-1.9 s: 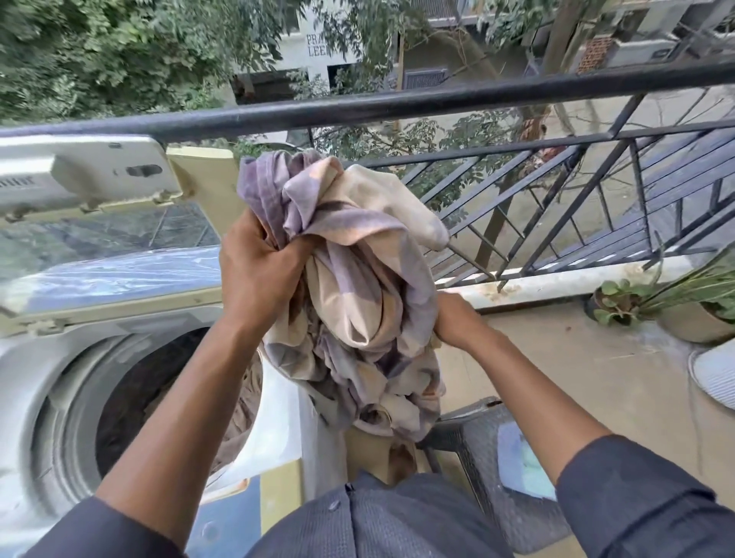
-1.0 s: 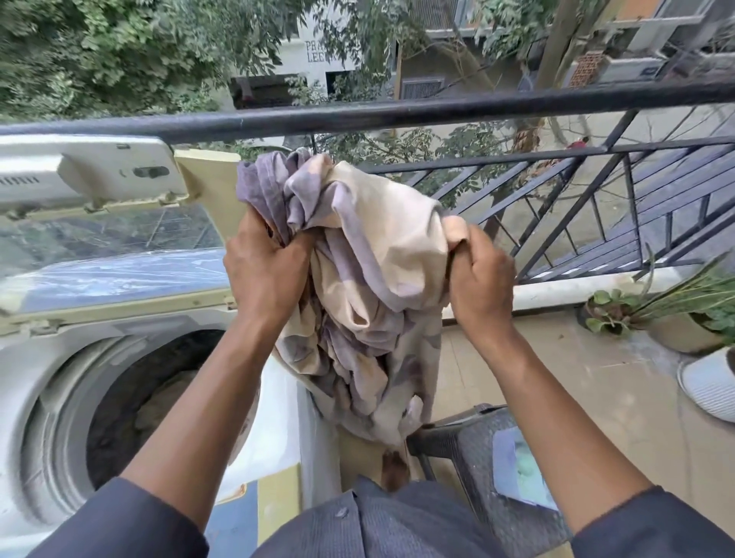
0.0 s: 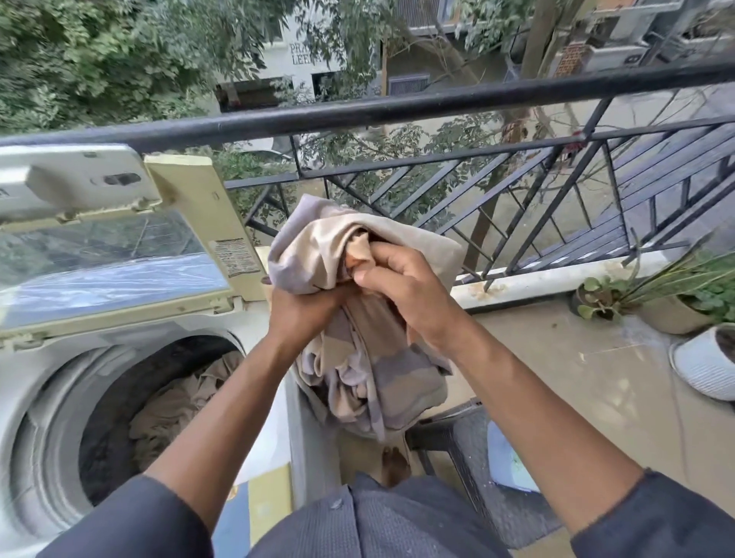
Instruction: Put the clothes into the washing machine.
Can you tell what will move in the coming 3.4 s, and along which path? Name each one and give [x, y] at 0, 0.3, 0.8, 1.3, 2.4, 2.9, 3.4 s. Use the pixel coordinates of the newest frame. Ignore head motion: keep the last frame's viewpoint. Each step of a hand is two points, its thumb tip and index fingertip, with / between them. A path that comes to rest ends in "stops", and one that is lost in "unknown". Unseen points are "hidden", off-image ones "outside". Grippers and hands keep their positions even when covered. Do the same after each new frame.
purple, beige and orange patterned sheet: [362, 305] [354, 293] [344, 272] [363, 303] [351, 258] [333, 243] [371, 291]
left hand: [363, 283]/[332, 259] [342, 260]/[309, 234] [327, 242]/[282, 219] [334, 271]/[303, 253] [353, 233]/[317, 222] [328, 209]/[287, 193] [348, 268]/[307, 239]
right hand: [356, 272]/[351, 281] [419, 341]/[430, 301] [424, 342]/[424, 344] [431, 266]/[436, 267] [416, 352]/[430, 326] unknown

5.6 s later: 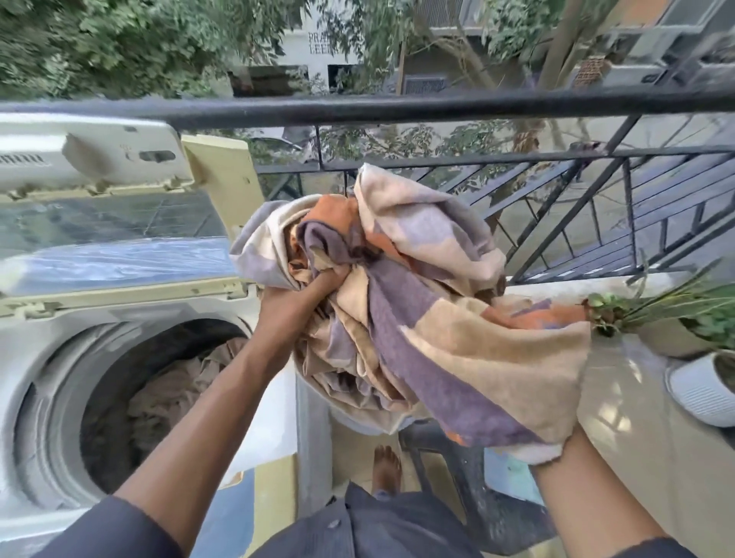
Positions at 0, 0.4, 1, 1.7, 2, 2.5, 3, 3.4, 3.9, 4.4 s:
purple, beige and orange patterned sheet: hidden hidden [86, 366] [171, 398] [184, 395] [206, 409] [186, 407] [210, 417] [181, 407] [178, 408]

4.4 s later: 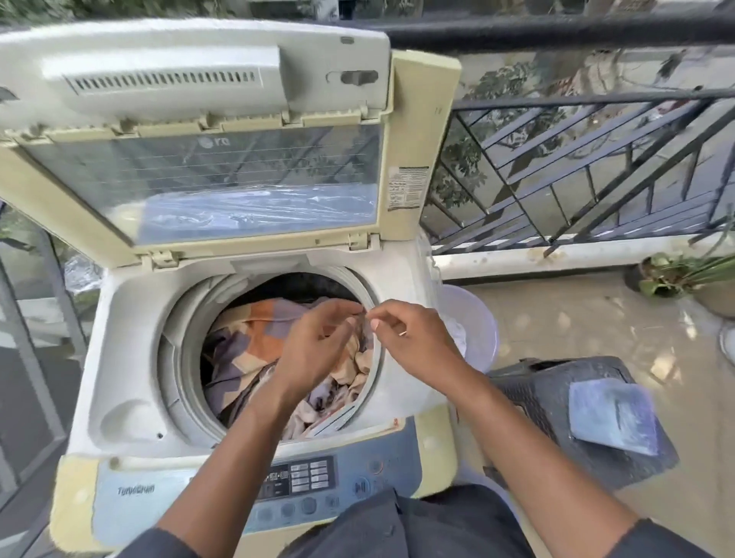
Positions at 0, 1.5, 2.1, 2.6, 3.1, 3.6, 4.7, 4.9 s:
white cloth: [455, 334] [455, 334] [447, 324] [497, 290] [550, 259] [538, 210] [265, 329] [279, 362]
left hand: [354, 317]/[364, 310] [442, 337]/[445, 336] [434, 344]/[432, 341] [480, 330]/[466, 331] [526, 254]/[543, 241] [517, 177]/[538, 164] [213, 304]/[258, 296] [236, 323]/[248, 346]
right hand: [375, 322]/[368, 320] [453, 357]/[449, 354] [445, 341]/[441, 338] [509, 297]/[511, 300] [556, 291]/[552, 276] [537, 264]/[538, 263] [302, 352]/[293, 273] [318, 343]/[309, 328]

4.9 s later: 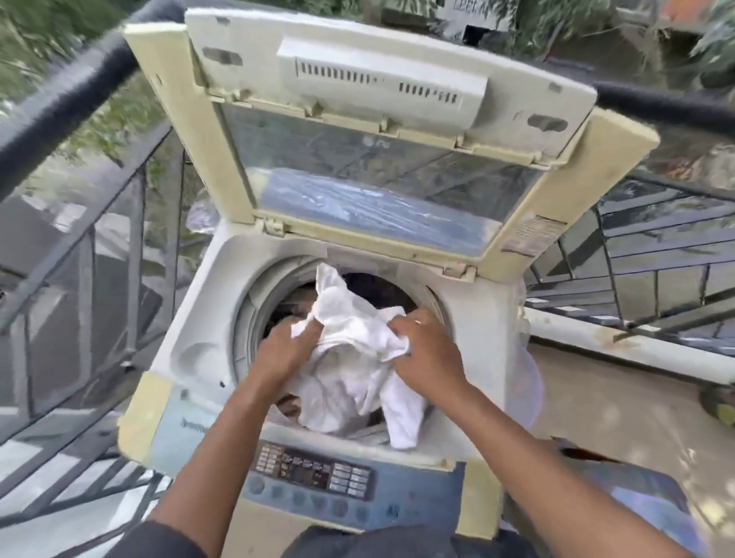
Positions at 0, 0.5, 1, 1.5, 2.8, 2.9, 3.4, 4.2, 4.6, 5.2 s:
white cloth: [354, 359] [352, 359] [365, 373] [388, 389] stops
white cloth: hidden hidden hidden hidden [500, 375] [490, 378] [484, 379] [552, 361] [580, 360] [585, 325]
left hand: [326, 309]/[325, 333] [333, 387]/[340, 358] [357, 410]/[339, 411] [412, 356]/[410, 350] [495, 394]/[484, 386] [491, 394]/[480, 389] [475, 391]/[466, 390] [530, 360]/[519, 359] [625, 331]/[612, 328] [607, 274]/[632, 270]
right hand: [392, 353]/[386, 336] [374, 385]/[365, 345] [371, 392]/[379, 379] [440, 344]/[432, 339] [505, 402]/[500, 400] [498, 407]/[492, 400] [492, 407]/[486, 402] [601, 348]/[606, 361] [611, 372]/[613, 366] [660, 351]/[646, 347]

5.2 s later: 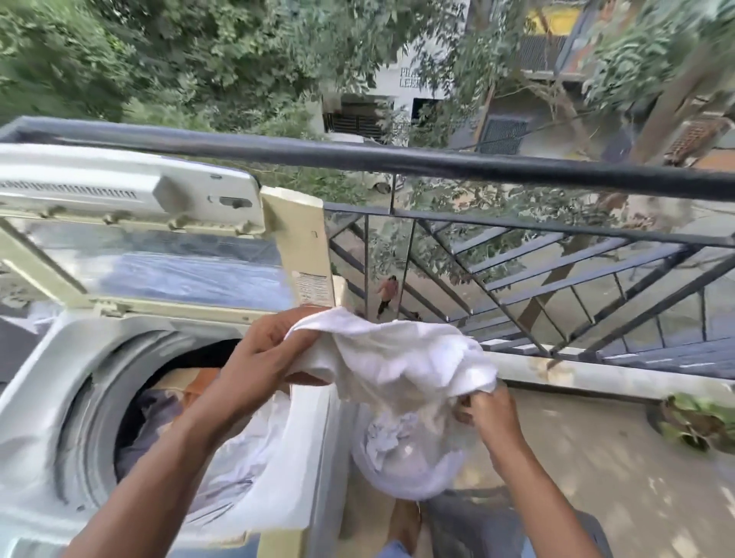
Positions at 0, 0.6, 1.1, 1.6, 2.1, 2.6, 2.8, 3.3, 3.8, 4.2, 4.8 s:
white cloth: [396, 366] [276, 361] [211, 425] [220, 365] [228, 362] stops
white cloth: [388, 437] [388, 437] [388, 437] [388, 437] [388, 437] [388, 437] [388, 437] [388, 437] [388, 437] [395, 422] [410, 409]
left hand: [316, 322]/[341, 315] [188, 374]/[236, 375] [136, 393]/[162, 405] [159, 361]/[157, 356] [187, 409]/[196, 388] [215, 390]/[225, 382] [259, 383]/[268, 375] [412, 409]/[419, 406] [409, 453]/[405, 449] [393, 443]/[394, 442] [402, 441]/[392, 418]
right hand: [465, 382]/[454, 380] [287, 345]/[256, 336] [253, 411]/[255, 412] [221, 373]/[242, 338] [212, 412]/[231, 385] [243, 390]/[239, 378] [287, 385]/[281, 377] [440, 412]/[434, 407] [421, 438]/[418, 442] [388, 443]/[387, 438] [413, 436]/[411, 431]

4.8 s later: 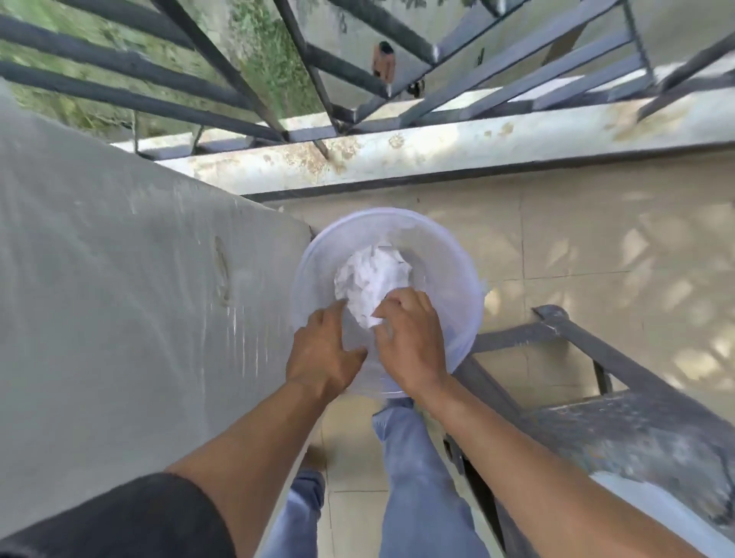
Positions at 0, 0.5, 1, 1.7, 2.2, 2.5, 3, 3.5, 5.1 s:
white cloth: [372, 282] [348, 510] hidden hidden hidden hidden hidden hidden outside
left hand: [362, 345]/[343, 301] [339, 405]/[321, 373] unknown
right hand: [382, 329]/[378, 322] [327, 529]/[229, 518] unknown

